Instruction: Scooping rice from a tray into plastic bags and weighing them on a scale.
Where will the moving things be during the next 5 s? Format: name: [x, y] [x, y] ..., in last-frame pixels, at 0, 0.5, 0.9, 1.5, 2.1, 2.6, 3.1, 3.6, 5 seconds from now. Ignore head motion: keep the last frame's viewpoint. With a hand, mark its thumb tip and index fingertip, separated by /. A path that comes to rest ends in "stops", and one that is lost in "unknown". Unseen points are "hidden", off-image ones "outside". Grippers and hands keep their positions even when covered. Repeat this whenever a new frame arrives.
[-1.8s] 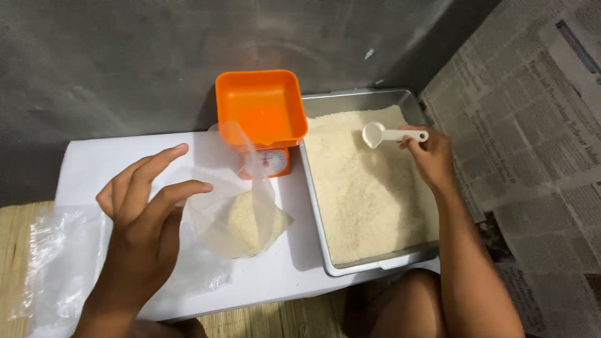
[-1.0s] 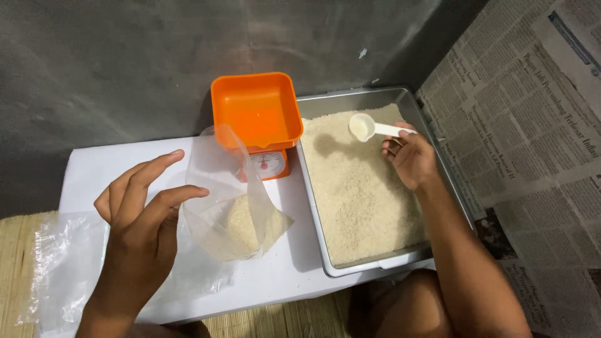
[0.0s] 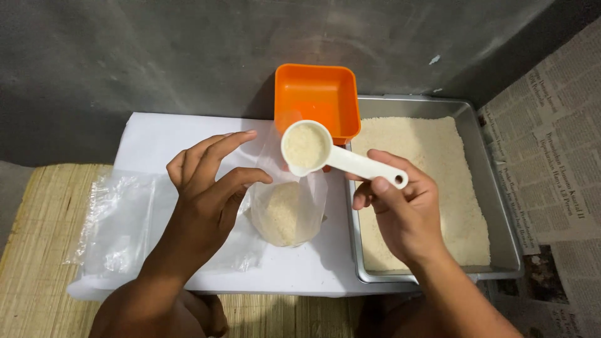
white plastic measuring scoop: [336, 158] [323, 161] [450, 121] [398, 173] [439, 132] [361, 124] [315, 164] [447, 123] [441, 158]
left hand: [254, 186]/[269, 182] [257, 186]/[269, 184] [259, 185]/[268, 182] [263, 181]/[271, 180] [256, 181]/[268, 179] [248, 183]/[265, 178] [242, 175]/[259, 157] [400, 303]/[411, 283] [384, 209]/[374, 172]
right hand: [377, 184]/[370, 154] [359, 190]/[352, 178] [471, 126]/[474, 121] [417, 162]/[411, 162] [469, 143]/[464, 136] [393, 164]/[385, 140] [362, 201]/[340, 192] [461, 146]/[452, 151] [474, 157]/[474, 155]

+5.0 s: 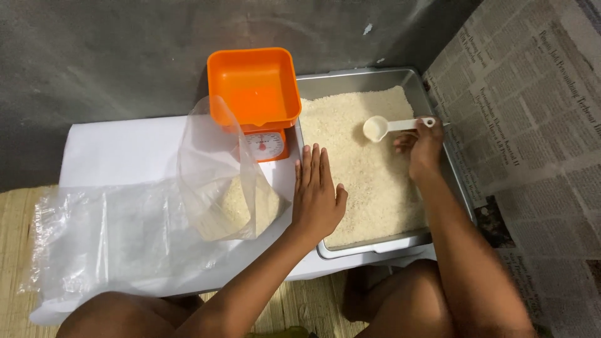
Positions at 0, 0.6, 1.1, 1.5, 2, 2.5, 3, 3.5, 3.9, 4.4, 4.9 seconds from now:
white plastic measuring scoop: [393, 127] [397, 117] [309, 89] [245, 118] [242, 131] [396, 100] [386, 189] [372, 130] [411, 149] [402, 153] [395, 131]
left hand: [338, 186]/[323, 151] [347, 215]/[340, 170] [166, 163]/[195, 180] [143, 141]/[153, 165] [146, 137]/[155, 165] [329, 267]/[351, 253] [338, 202]/[339, 160] [338, 198]/[330, 162] stops
right hand: [422, 122]/[422, 119] [425, 121]/[431, 120] [349, 108]/[337, 85] [285, 140]/[276, 113] [277, 167]/[263, 156] [415, 88]/[409, 95] [380, 159]/[383, 173] [386, 110]/[382, 119] [426, 109]/[420, 122] [390, 127]/[393, 133] [407, 99]/[405, 110]

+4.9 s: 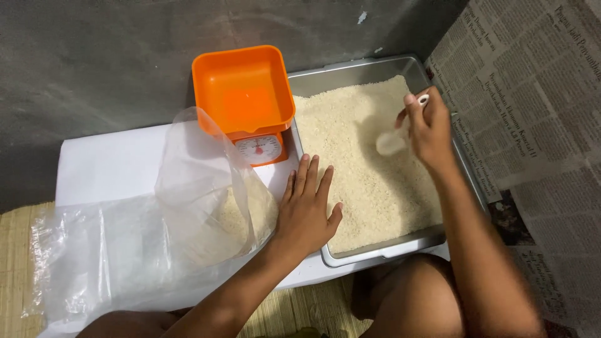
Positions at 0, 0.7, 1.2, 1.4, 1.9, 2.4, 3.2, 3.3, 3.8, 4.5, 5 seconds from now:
white plastic measuring scoop: [399, 130] [353, 129] [373, 138] [370, 143] [373, 149] [409, 129] [326, 67] [286, 84] [169, 166] [331, 138] [370, 132]
left hand: [338, 205]/[330, 168] [335, 205]/[328, 167] [335, 205]/[328, 166] [334, 206]/[328, 167] [336, 206]/[328, 167] [336, 206]/[329, 168] [288, 282]/[287, 269] [199, 209]/[206, 206] [132, 176]/[131, 199] [370, 216]/[374, 178] [337, 198]/[334, 151]
right hand: [411, 95]/[409, 107] [365, 112]/[370, 112] [384, 106]/[380, 112] [379, 107]/[375, 112] [376, 117]/[370, 128] [438, 109]/[429, 109] [386, 25]/[370, 23] [354, 34]/[337, 31] [203, 182]/[204, 164] [363, 171]/[374, 178] [387, 100]/[385, 112]

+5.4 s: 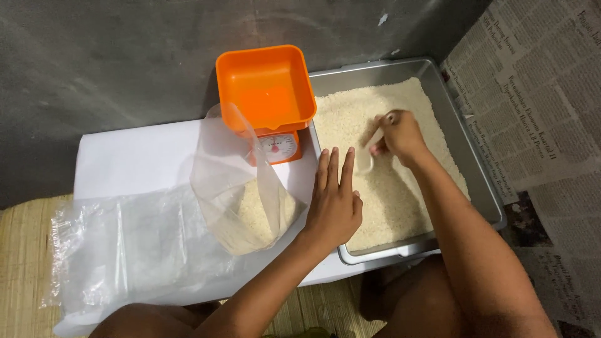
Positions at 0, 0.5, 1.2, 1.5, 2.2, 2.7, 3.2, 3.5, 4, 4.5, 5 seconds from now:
white plastic measuring scoop: [371, 146] [396, 145] [408, 127] [404, 122] [402, 109] [352, 87] [260, 132] [248, 149] [396, 143] [414, 173] [398, 126]
left hand: [352, 194]/[351, 149] [353, 196]/[350, 152] [353, 196]/[350, 154] [354, 196]/[350, 154] [354, 197]/[347, 155] [379, 227]/[369, 173] [141, 172]/[148, 107] [153, 175]/[176, 126] [318, 302]/[336, 202] [374, 207]/[363, 170] [377, 206]/[366, 174]
right hand: [381, 117]/[377, 127] [411, 109]/[403, 115] [440, 109]/[429, 110] [435, 104]/[424, 106] [430, 93]/[421, 95] [395, 80]/[382, 71] [323, 118]/[299, 111] [308, 144]/[288, 127] [401, 82]/[396, 78] [417, 156]/[418, 152] [424, 114]/[427, 116]

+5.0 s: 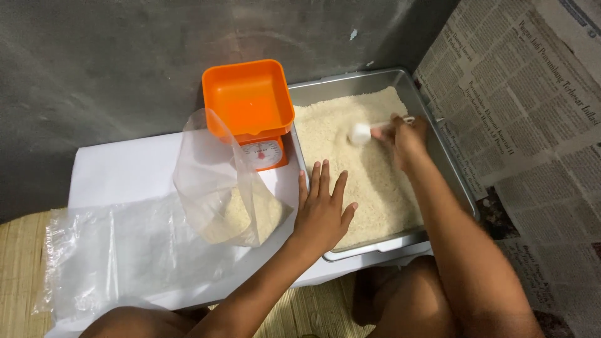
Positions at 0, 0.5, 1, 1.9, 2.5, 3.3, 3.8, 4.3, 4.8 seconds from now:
white plastic measuring scoop: [376, 129] [380, 113] [376, 132] [390, 117] [388, 117] [228, 121] [171, 154] [173, 154] [195, 163]
left hand: [354, 202]/[344, 173] [352, 202]/[341, 170] [350, 202]/[340, 171] [351, 202]/[340, 174] [352, 203]/[340, 173] [186, 168]/[191, 113] [159, 173]/[167, 137] [157, 179]/[169, 140] [147, 187]/[175, 165]
right hand: [398, 116]/[402, 118] [394, 106]/[384, 94] [392, 111]/[388, 109] [418, 112]/[414, 109] [417, 111]/[413, 108] [305, 114]/[298, 95] [274, 139]/[262, 135] [279, 142]/[268, 143] [287, 179]/[279, 173]

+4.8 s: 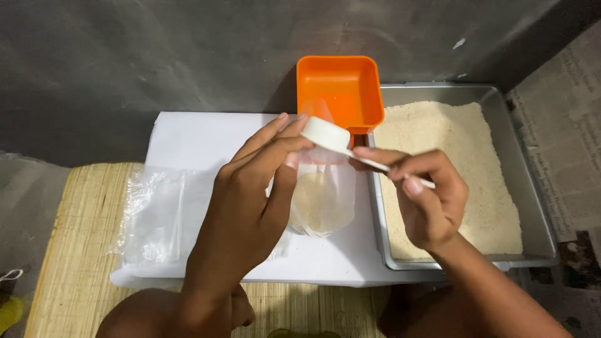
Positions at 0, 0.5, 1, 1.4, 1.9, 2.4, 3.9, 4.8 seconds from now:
white plastic measuring scoop: [355, 155] [427, 120] [419, 186] stops
clear plastic bag with rice: [321, 185] [321, 185] [315, 194] [315, 192] [309, 189] [317, 196] [314, 193] [321, 184]
left hand: [291, 167]/[312, 150] [254, 184]/[262, 160] [283, 214]/[282, 185] [274, 196]/[284, 192] [258, 176]/[264, 174] [268, 183]/[271, 175] [270, 174]/[276, 177] [281, 202]/[285, 211]
right hand: [405, 187]/[400, 179] [437, 154]/[431, 122] [324, 215]/[322, 177] [327, 226]/[322, 182] [353, 194]/[350, 193] [360, 208]/[360, 181] [378, 178]/[365, 187] [383, 179]/[379, 175]

